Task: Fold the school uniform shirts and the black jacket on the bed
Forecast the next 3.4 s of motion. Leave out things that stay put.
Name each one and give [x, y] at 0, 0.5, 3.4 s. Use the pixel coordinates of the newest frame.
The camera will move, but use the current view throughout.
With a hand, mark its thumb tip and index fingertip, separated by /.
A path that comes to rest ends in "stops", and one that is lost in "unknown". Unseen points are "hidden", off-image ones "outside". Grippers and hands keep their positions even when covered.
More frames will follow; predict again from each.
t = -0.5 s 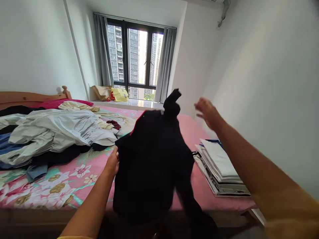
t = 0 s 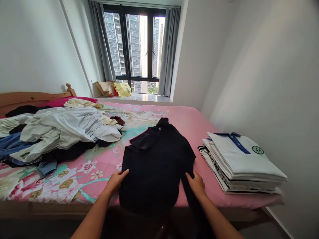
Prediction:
black jacket with red trim: [154, 169] [158, 170] [162, 158]
left hand: [127, 169]/[124, 173] [120, 183]/[115, 185] [104, 174]/[105, 176]
right hand: [187, 173]/[190, 170] [204, 191]/[202, 188] [219, 189]/[216, 187]

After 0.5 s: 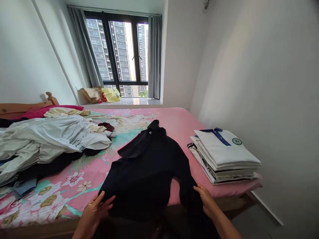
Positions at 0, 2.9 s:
black jacket with red trim: [149, 173] [152, 160]
left hand: [108, 191]/[103, 194] [91, 185]/[92, 187]
right hand: [192, 186]/[191, 184] [205, 181]/[203, 181]

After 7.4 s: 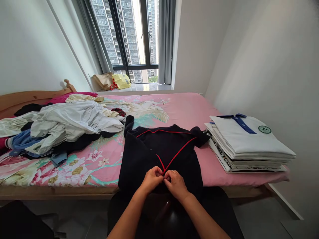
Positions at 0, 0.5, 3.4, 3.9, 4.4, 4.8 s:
black jacket with red trim: [161, 159] [160, 158] [164, 171] [163, 166] [157, 165] [159, 160]
right hand: [166, 179]/[166, 180] [165, 174]/[166, 177] [182, 175]/[175, 171] [166, 154]/[162, 153] [162, 152]/[164, 150] [169, 148]/[171, 150]

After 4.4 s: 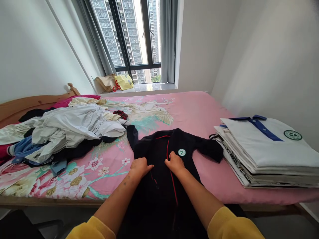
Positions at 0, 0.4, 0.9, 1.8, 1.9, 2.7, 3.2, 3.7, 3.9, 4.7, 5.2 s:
black jacket with red trim: [162, 176] [164, 170] [166, 173] [170, 177] stops
left hand: [153, 165]/[146, 164] [152, 147]/[152, 152] [167, 168]/[168, 160] [167, 159]/[167, 157] [169, 163]/[167, 158] [164, 165]/[171, 161] [166, 164]/[169, 163] [174, 195]/[179, 189] [177, 193]/[180, 180] [175, 189]/[176, 177] [175, 188]/[176, 176]
right hand: [167, 160]/[169, 157] [175, 155]/[177, 158] [176, 154]/[178, 156] [186, 148]/[190, 151] [188, 151]/[189, 150] [170, 173]/[168, 167] [175, 194]/[178, 196] [179, 192]/[181, 197] [179, 194]/[178, 194] [180, 162]/[180, 162] [187, 162]/[182, 161]

